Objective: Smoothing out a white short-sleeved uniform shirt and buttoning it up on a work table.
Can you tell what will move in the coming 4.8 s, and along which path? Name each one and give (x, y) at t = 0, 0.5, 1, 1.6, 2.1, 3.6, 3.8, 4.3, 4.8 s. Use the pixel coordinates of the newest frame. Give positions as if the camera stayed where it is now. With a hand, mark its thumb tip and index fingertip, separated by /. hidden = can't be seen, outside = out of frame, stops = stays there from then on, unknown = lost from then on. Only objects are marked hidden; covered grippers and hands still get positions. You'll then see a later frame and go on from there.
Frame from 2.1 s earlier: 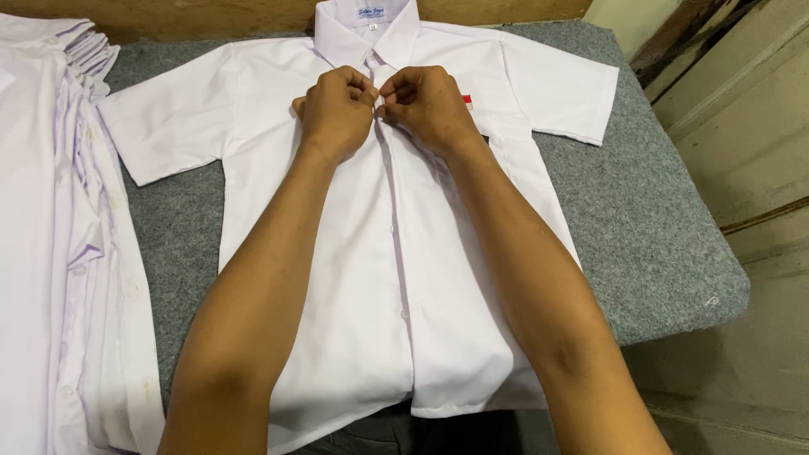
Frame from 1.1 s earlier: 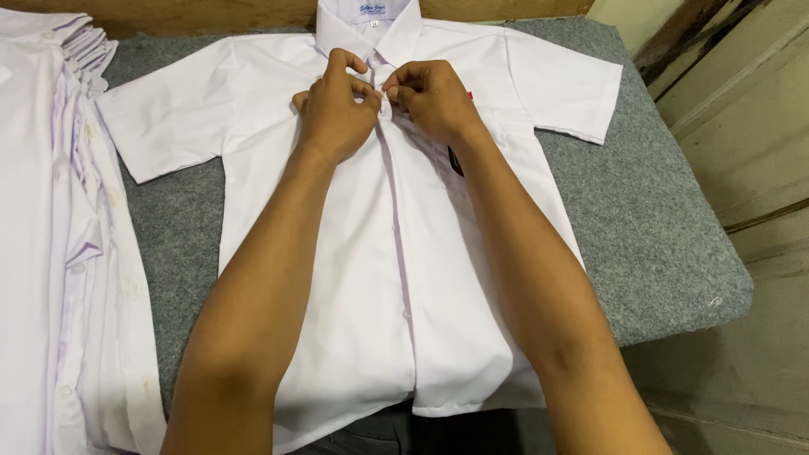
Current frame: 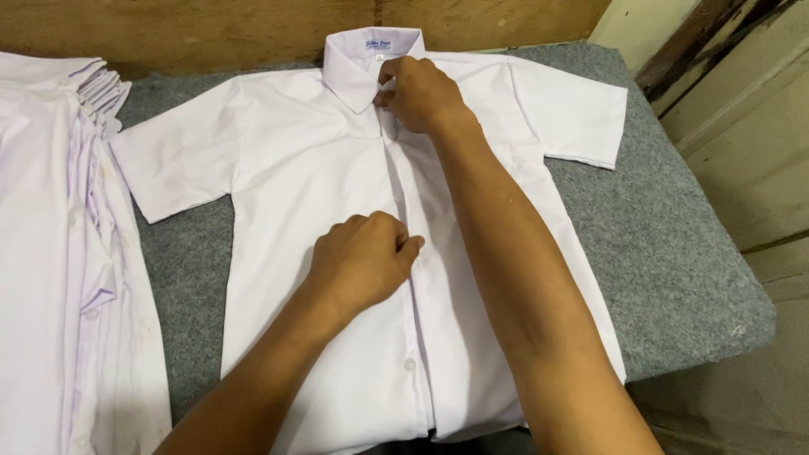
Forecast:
white short-sleeved uniform shirt with badge: (407, 234) (411, 231) (409, 230) (409, 228) (408, 231) (397, 224) (393, 229) (403, 247) (408, 261)
left hand: (413, 237)/(383, 267) (415, 250)/(391, 277) (411, 257)/(377, 278) (413, 268)/(387, 289) (422, 283)/(396, 304) (260, 187)/(218, 154) (294, 223)/(255, 164) outside outside
right hand: (392, 98)/(380, 93) (396, 89)/(379, 91) (396, 92)/(377, 90) (383, 87)/(380, 88) (391, 77)/(389, 62) (578, 123)/(583, 107) (603, 177)/(613, 155) (598, 423)/(569, 400) (620, 421)/(634, 406)

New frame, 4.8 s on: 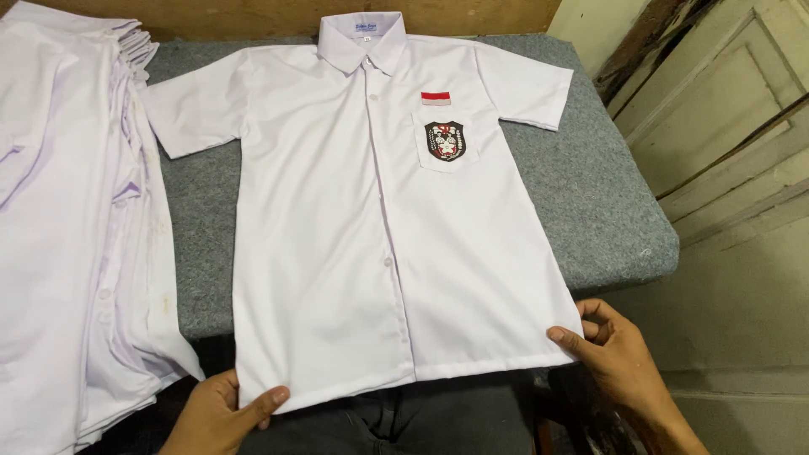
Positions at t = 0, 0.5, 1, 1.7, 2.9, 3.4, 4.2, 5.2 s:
left hand: (284, 391)/(275, 397) (316, 393)/(291, 366) (378, 324)/(401, 314) (416, 348)/(417, 353) (371, 89)/(365, 53) (367, 62)/(366, 63) (212, 71)/(191, 56) (232, 55)/(225, 27)
right hand: (552, 331)/(565, 322) (471, 357)/(474, 322) (440, 321)/(447, 316) (497, 335)/(476, 317) (420, 366)/(415, 362) (439, 375)/(427, 359) (517, 187)/(514, 168) (555, 77)/(559, 66)

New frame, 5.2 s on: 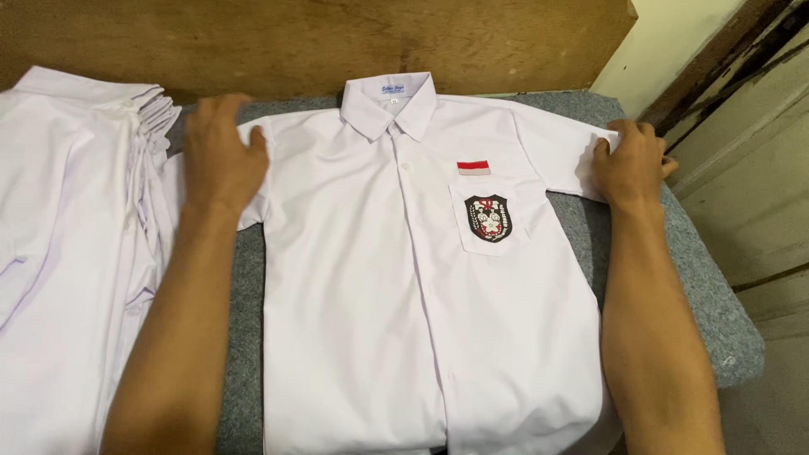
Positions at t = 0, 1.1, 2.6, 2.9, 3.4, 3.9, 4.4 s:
left hand: (255, 126)/(249, 98) (359, 108)/(363, 79) (371, 124)/(369, 91) (349, 100)/(362, 58) (334, 106)/(338, 105) (324, 78)/(326, 81) (417, 122)/(403, 116)
right hand: (603, 142)/(606, 129) (422, 79)/(444, 83) (408, 126)/(403, 102) (430, 96)/(428, 70) (380, 106)/(383, 120) (387, 101)/(387, 97) (446, 88)/(424, 88)

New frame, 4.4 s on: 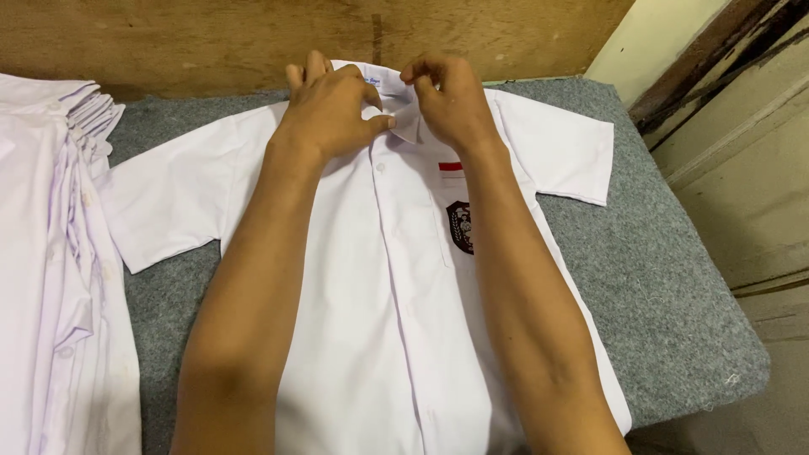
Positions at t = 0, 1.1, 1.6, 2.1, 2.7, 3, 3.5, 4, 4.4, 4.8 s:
white short-sleeved uniform shirt with badge: (394, 265) (398, 279) (395, 278) (397, 278) (399, 280) (400, 283) (396, 277) stops
left hand: (395, 120)/(381, 112) (373, 128)/(368, 116) (356, 111)/(361, 108) (371, 126)/(343, 92) (348, 127)/(344, 102) (398, 116)/(383, 78) (382, 219)/(383, 201) (368, 272)/(373, 265) (369, 260)/(387, 233) (385, 254)/(395, 243)
right hand: (427, 81)/(402, 81) (366, 285)/(381, 217) (369, 285)/(380, 216) (370, 286)/(382, 216) (371, 285)/(382, 216) (369, 287)/(380, 218) (368, 281)/(381, 223) (414, 237)/(398, 219) (417, 238)/(410, 228) (391, 241)/(409, 241)

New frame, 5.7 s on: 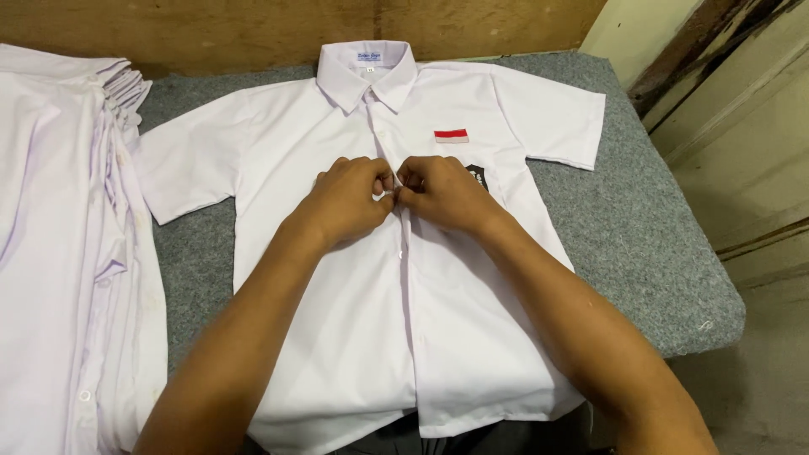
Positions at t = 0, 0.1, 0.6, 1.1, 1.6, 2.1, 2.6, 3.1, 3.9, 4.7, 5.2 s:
left hand: (389, 199)/(387, 197) (391, 197)/(389, 196) (386, 196)/(389, 192) (383, 191)/(390, 191) (386, 189)/(391, 185) (385, 190)/(390, 190) (385, 188)/(392, 189) (389, 196)/(394, 193) (385, 199)/(386, 172) stops
right hand: (397, 194)/(403, 191) (401, 193)/(405, 192) (399, 186)/(404, 191) (405, 188)/(401, 188) (405, 189)/(396, 186) (400, 191)/(395, 182) (403, 197)/(400, 169) (402, 190)/(403, 172) (402, 195)/(398, 182) (404, 191)/(396, 174) (398, 193)/(396, 174)

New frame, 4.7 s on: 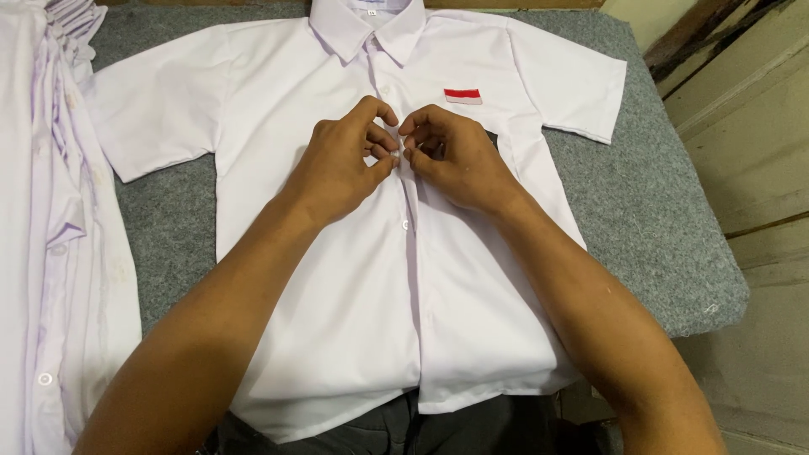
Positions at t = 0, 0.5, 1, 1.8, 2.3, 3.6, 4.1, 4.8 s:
left hand: (387, 166)/(393, 128) (384, 164)/(391, 129) (387, 153)/(390, 132) (392, 164)/(392, 136) (391, 161)/(395, 155) (393, 151)/(401, 145) (391, 155)/(399, 140) (385, 158)/(392, 152)
right hand: (410, 156)/(402, 137) (403, 158)/(402, 137) (408, 156)/(405, 138) (406, 165)/(408, 155) (406, 150)/(408, 149) (414, 142)/(418, 147) (415, 151)/(407, 154) (403, 167)/(401, 153)

